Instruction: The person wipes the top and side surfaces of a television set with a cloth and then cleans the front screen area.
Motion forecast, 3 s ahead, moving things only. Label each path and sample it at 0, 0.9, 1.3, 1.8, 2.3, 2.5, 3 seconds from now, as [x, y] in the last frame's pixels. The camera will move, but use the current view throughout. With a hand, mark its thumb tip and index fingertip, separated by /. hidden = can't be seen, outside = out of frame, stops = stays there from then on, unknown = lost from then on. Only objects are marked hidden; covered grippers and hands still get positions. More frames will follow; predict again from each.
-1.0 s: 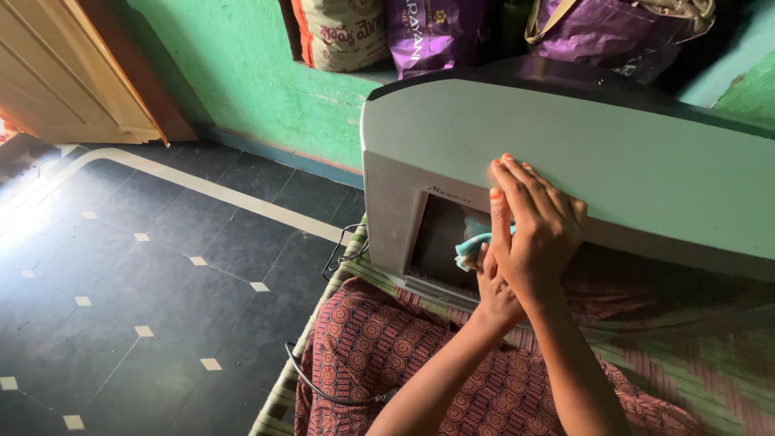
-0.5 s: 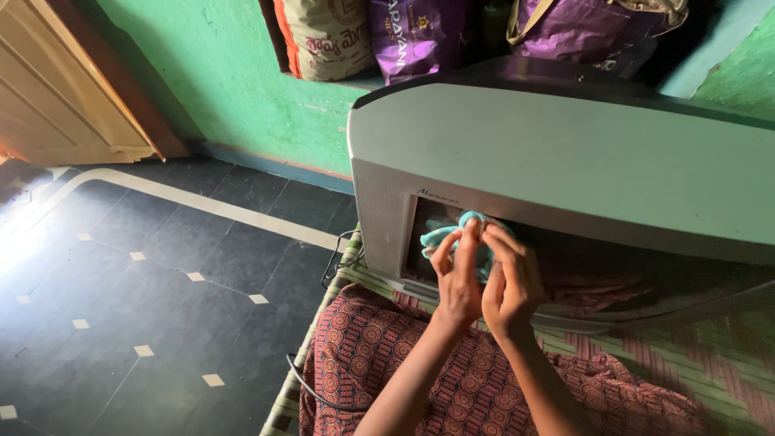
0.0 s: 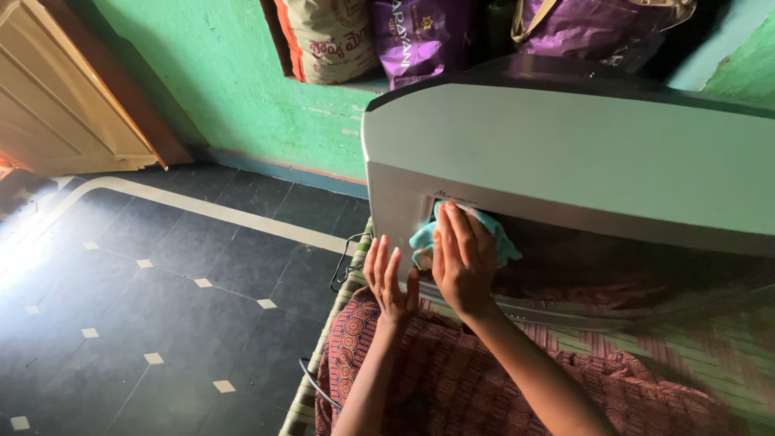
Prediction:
light blue cloth: [466, 237] [445, 291] [431, 267] [407, 225] [407, 277] [416, 251] [511, 239]
left hand: [411, 267]/[395, 247] [387, 262]/[373, 238] [373, 273]/[357, 244] [357, 283]/[336, 255] [368, 278]/[351, 250] [363, 282]/[343, 253] [374, 280]/[359, 249]
right hand: [433, 229]/[440, 204] [430, 308]/[417, 294] [409, 282]/[392, 271] [380, 220]/[360, 211] [400, 290]/[385, 275] [387, 257]/[375, 238] [473, 242]/[486, 220]

